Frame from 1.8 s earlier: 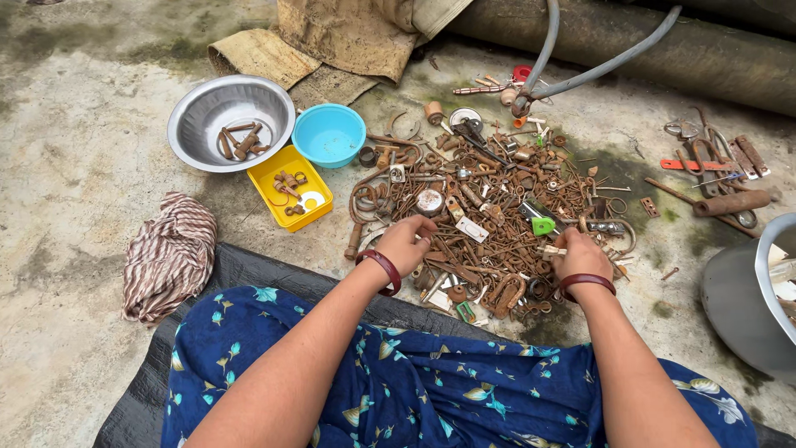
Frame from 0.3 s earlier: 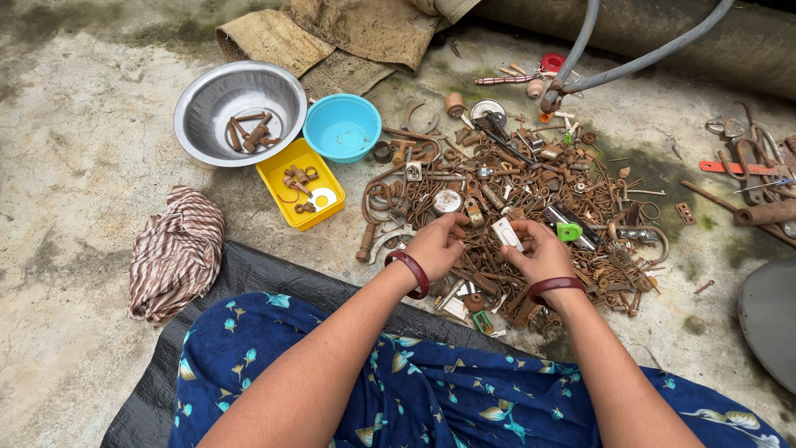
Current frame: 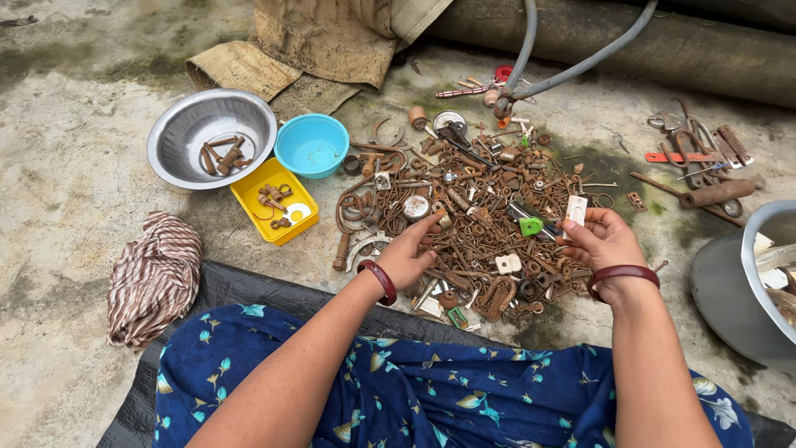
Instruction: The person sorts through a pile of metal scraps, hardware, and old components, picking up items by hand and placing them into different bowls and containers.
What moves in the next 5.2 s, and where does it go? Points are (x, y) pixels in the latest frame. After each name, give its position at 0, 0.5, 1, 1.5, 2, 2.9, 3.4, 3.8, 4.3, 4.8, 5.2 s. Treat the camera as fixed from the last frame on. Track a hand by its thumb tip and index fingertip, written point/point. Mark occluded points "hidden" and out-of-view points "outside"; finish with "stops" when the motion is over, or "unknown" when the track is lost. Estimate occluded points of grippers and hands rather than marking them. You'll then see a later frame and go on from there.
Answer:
white rectangular switch piece: (575, 214) (608, 233) outside hidden hidden hidden hidden hidden hidden hidden hidden
white square socket piece: (507, 263) (507, 263) (507, 263) (507, 263) (507, 263) (525, 239) (541, 260) outside hidden hidden hidden
left hand: (434, 254)/(441, 213) (503, 265)/(511, 221) (538, 279)/(549, 241) (479, 254)/(485, 217) (423, 252)/(430, 221) (453, 257)/(462, 226) (479, 262)/(488, 227) (528, 275)/(538, 239) (459, 252)/(468, 220) (420, 258)/(428, 232) (427, 243)/(434, 225)
right hand: (567, 225)/(575, 214) (600, 242)/(601, 239) outside (552, 252)/(554, 235) (516, 262)/(508, 243) (531, 249)/(531, 238) (548, 257)/(554, 258) (779, 253)/(769, 250) (560, 254)/(563, 243) (523, 291)/(523, 266) (462, 269)/(473, 249)

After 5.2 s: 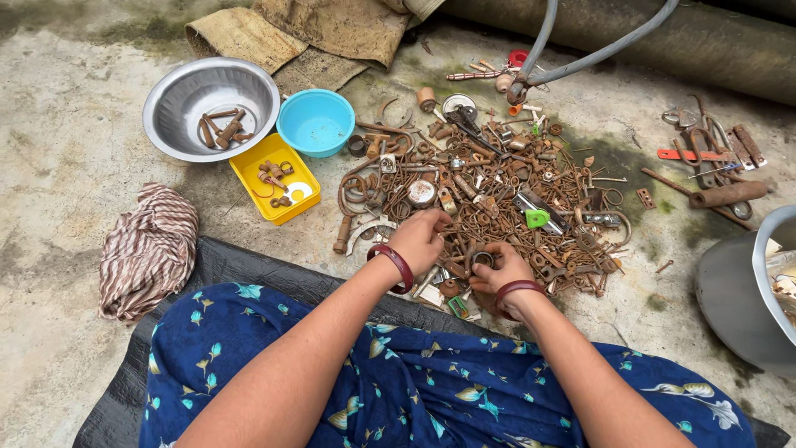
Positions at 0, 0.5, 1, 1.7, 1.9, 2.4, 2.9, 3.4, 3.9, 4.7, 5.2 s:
shiny steel door latch: (539, 210) (539, 210) (539, 210) (524, 217) stops
curved metal saddle clamp: (446, 199) (446, 199) (446, 199) (446, 199) (446, 199) (464, 216) (470, 223) (476, 230) (484, 237) (466, 228) (481, 227)
left hand: (437, 238)/(445, 220) (432, 221)/(437, 206) (429, 274)/(436, 246) (408, 224)/(406, 212) (401, 219)/(397, 202) (412, 220)/(417, 209) (417, 221)/(422, 210) (419, 223)/(424, 213) (468, 233)/(472, 229) (450, 231)/(454, 221) (450, 230)/(459, 198)
right hand: (471, 267)/(483, 246) (533, 245)/(541, 212) (458, 292)/(451, 231) (533, 223)/(548, 205) (469, 237)/(478, 199) (479, 233)/(474, 213) (451, 251)/(451, 218) (536, 213)/(539, 205) (493, 245)/(493, 225) (487, 229)/(482, 236) (495, 236)/(493, 246)

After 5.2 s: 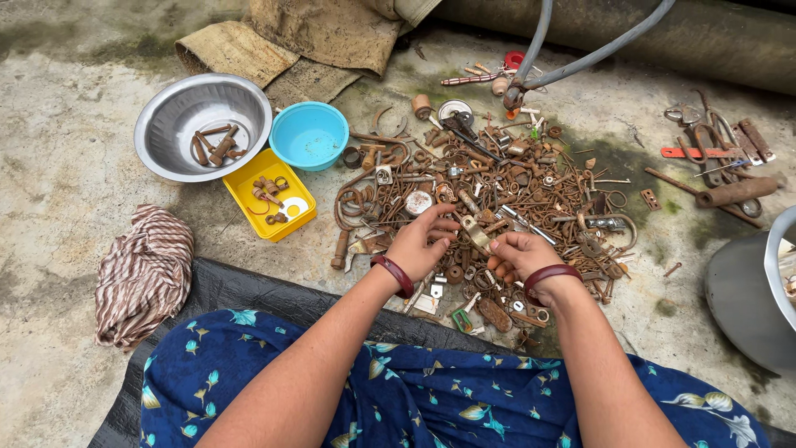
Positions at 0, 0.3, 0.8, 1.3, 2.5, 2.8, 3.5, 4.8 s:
curved metal saddle clamp: (478, 235) (512, 253) (543, 246) hidden hidden hidden hidden hidden
left hand: (446, 241)/(454, 208) (441, 244)/(448, 218) (441, 245)/(450, 226) (449, 249)/(456, 209) (446, 241)/(454, 220) (444, 227)/(451, 221) (441, 229)/(452, 236) (429, 218)/(437, 216)
right hand: (492, 245)/(491, 254) (529, 244)/(530, 261) (572, 242)/(565, 250) (547, 227)/(546, 222) (525, 205)/(537, 194) (515, 191)/(529, 184) (487, 226)/(512, 200) (521, 202)/(522, 190)

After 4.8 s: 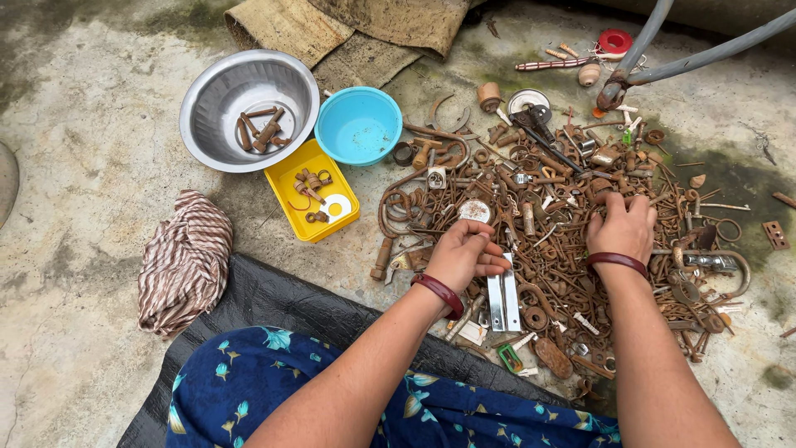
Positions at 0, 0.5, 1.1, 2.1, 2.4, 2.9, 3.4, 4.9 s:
shiny steel door latch: (502, 295) (502, 295) (502, 295) (502, 295) (502, 295) (502, 295) (516, 277) (666, 255)
left hand: (483, 234)/(491, 232) (477, 230)/(493, 235) (491, 251)/(504, 241) (423, 216)/(424, 207) (337, 203)/(331, 200) (400, 206)/(398, 191) (448, 275)/(450, 250) (413, 232)/(416, 225)
right hand: (594, 217)/(598, 203) (566, 223)/(561, 215) (555, 235)/(568, 225) (450, 233)/(455, 216) (445, 246)/(447, 229) (573, 305)/(578, 278) (531, 312)/(522, 289) (555, 273)/(548, 261)

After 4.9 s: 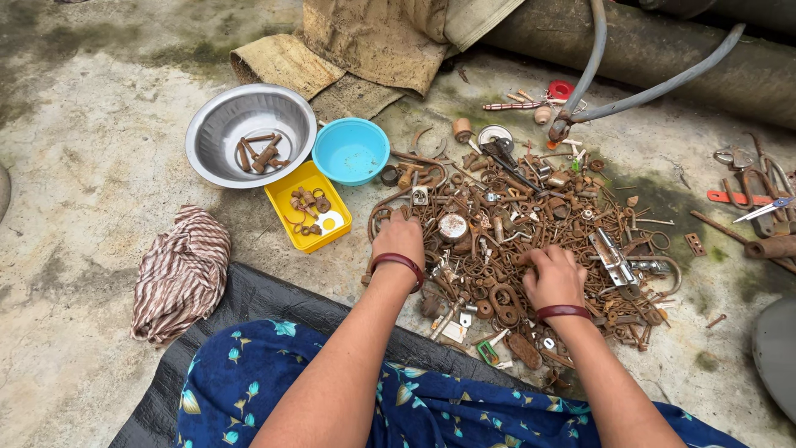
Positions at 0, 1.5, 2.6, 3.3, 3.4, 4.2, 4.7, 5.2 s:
round white metal cap: (453, 227) (482, 165) stops
flat rusty metal plate: hidden hidden (465, 209) (491, 192) (525, 201) (637, 267) (696, 249) (750, 210)
left hand: (409, 236)/(411, 230) (437, 261)/(434, 237) (436, 233)/(436, 218) (442, 219)/(446, 203) (450, 223)/(455, 207) (623, 286)/(634, 257) (675, 253)/(683, 227) (637, 256)/(648, 237)
right hand: (531, 272)/(524, 262) (433, 217)/(439, 189) (471, 217)/(471, 216) (494, 217)/(507, 203) (529, 216)/(537, 200) (662, 265)/(651, 266) (709, 251)/(703, 243) (728, 223)/(739, 215)

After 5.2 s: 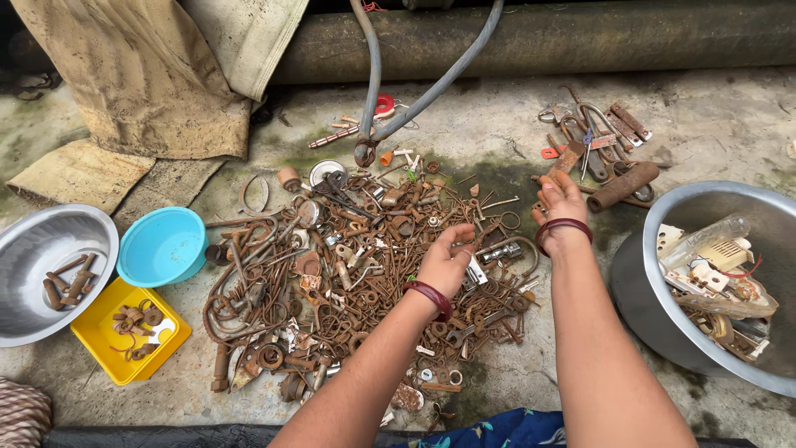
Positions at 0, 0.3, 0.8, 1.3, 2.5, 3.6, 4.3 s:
shiny steel door latch: (474, 268) (460, 254) (384, 269) (353, 270) stops
long rusty rod: hidden hidden (466, 255) (438, 258) (463, 259) (592, 205) (592, 205)
rusty U-shaped hook: hidden hidden hidden (379, 283) (379, 283) (379, 283) (398, 283)
left hand: (468, 252)/(473, 229) (400, 257)/(401, 235) (313, 301)/(318, 288) (283, 347)/(291, 333) (298, 332)/(304, 317) (297, 334)/(302, 309) (301, 333)/(307, 308)
right hand: (546, 186)/(556, 173) (479, 239)/(496, 220) (386, 306)/(400, 259) (453, 275)/(452, 254) (502, 269)/(508, 255) (535, 218)/(534, 215) (438, 269)/(436, 255)

